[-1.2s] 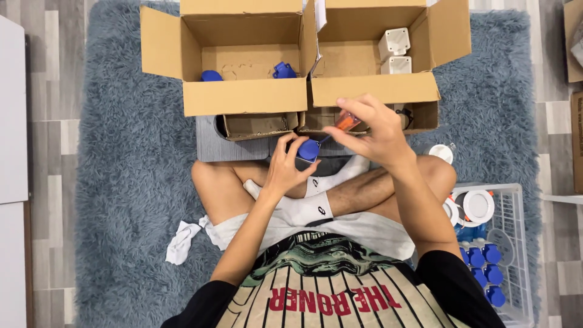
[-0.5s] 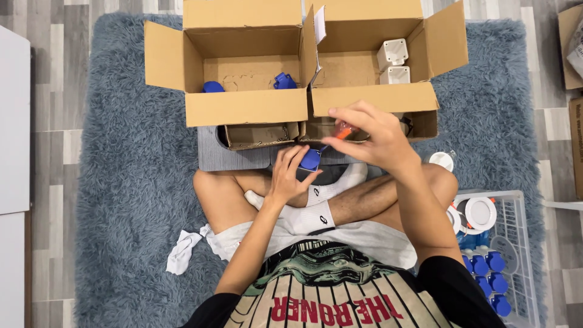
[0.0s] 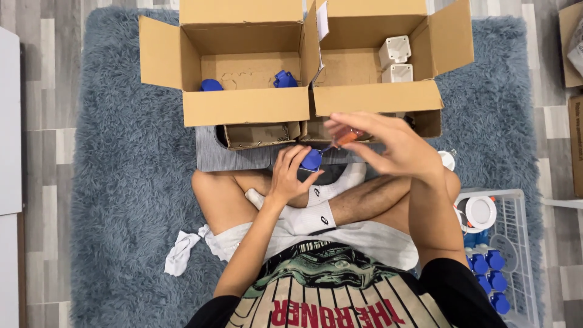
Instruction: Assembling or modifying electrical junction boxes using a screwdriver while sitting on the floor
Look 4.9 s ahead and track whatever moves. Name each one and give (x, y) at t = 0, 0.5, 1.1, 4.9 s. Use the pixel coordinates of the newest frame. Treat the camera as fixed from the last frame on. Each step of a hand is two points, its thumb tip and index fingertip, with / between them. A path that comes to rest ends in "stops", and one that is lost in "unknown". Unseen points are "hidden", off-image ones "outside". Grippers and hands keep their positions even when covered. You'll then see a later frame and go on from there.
orange-handled screwdriver: (342, 139) (339, 135) (338, 137) (365, 226)
left hand: (322, 169)/(310, 146) (322, 171)/(311, 147) (323, 169)/(311, 146) outside
right hand: (344, 144)/(331, 116) (332, 141)/(325, 109) (326, 139)/(322, 110) (366, 208)/(350, 188)

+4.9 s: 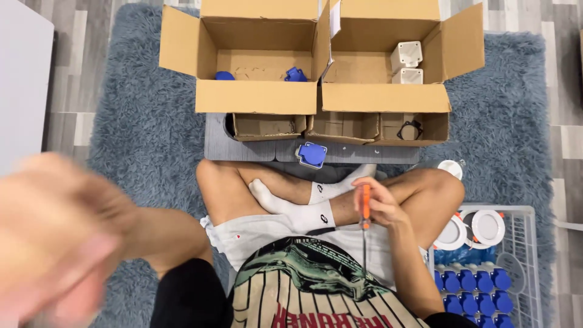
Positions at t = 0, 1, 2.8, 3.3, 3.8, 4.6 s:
orange-handled screwdriver: (366, 221) (408, 153) (337, 126) (341, 127) (332, 131) (361, 130)
left hand: (77, 323)/(73, 275) (279, 165)/(268, 149) unknown
right hand: (368, 203)/(353, 183) (440, 156)/(461, 145) (342, 139)/(355, 126) (345, 140)/(358, 127) (345, 140)/(360, 127) (396, 135)/(416, 122)

